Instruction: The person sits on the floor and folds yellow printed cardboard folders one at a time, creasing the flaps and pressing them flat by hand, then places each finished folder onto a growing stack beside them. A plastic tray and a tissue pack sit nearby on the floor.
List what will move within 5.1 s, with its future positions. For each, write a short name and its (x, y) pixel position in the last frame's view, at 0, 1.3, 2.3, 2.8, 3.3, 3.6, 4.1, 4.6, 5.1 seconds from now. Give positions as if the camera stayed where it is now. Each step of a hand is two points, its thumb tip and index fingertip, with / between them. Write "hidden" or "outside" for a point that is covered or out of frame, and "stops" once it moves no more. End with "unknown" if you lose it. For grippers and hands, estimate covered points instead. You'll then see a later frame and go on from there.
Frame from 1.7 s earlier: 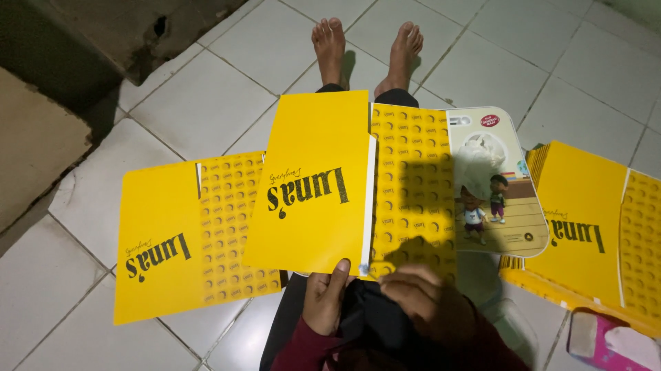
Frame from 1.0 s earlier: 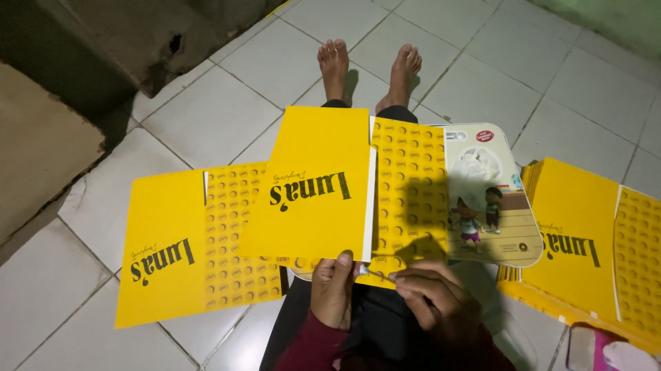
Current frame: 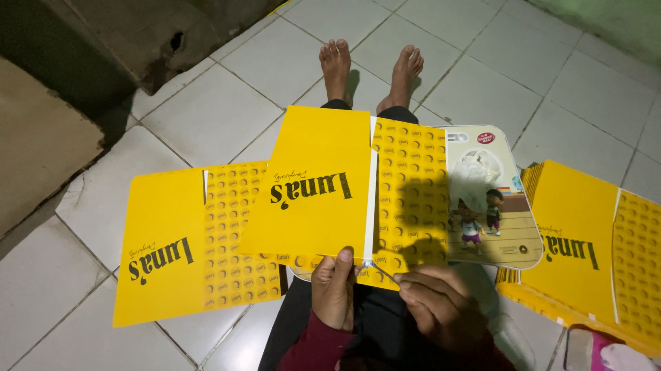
yellow Luna's printed cardboard folder: (354, 197) (355, 195) (359, 199) (367, 196) (372, 192) (379, 192) (371, 190) (372, 193) (376, 193)
thin glue applicator stick: (381, 270) (384, 277) (398, 257) hidden hidden hidden hidden hidden hidden
crumpled white tissue: (478, 169) (478, 169) (478, 169) (478, 169) (478, 169) (478, 169) (468, 256) (372, 255) (373, 242)
left hand: (344, 253)/(348, 272) (344, 252)/(345, 274) (345, 257)/(354, 266) (347, 259)/(359, 262) (349, 257)/(353, 242) (349, 251)/(357, 255) (346, 235)/(355, 231) (338, 228)/(364, 227) (340, 227)/(359, 215)
right hand: (404, 294)/(402, 288) (408, 306)/(402, 298) (425, 292)/(427, 288) (551, 338)/(553, 327) (480, 307)/(492, 289) (477, 187)/(497, 170) (501, 244)/(519, 231) (359, 251)/(375, 250) (357, 230)/(376, 227)

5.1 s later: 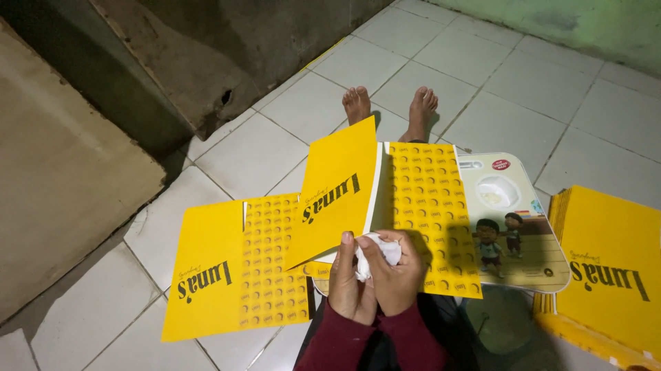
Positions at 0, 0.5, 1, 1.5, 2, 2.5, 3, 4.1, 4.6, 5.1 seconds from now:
crumpled white tissue: (376, 255) (377, 257) (384, 262) (377, 269) (434, 236) (486, 183) stops
left hand: (344, 239)/(363, 230) (344, 241)/(367, 229) (355, 250)/(368, 234) (345, 246)/(365, 233) (342, 246)/(353, 246) (358, 269)/(359, 271) (359, 272)/(358, 271) (362, 273)/(362, 268) (366, 275)/(370, 281) (369, 273)/(372, 285)
right hand: (359, 241)/(376, 238) (370, 243)/(379, 237) (384, 249)/(402, 234) (381, 260)/(374, 236) (445, 234)/(458, 211) (488, 226)/(494, 214) (412, 296)/(407, 284) (405, 288)/(414, 263) (403, 281)/(411, 259) (390, 297)/(386, 297)

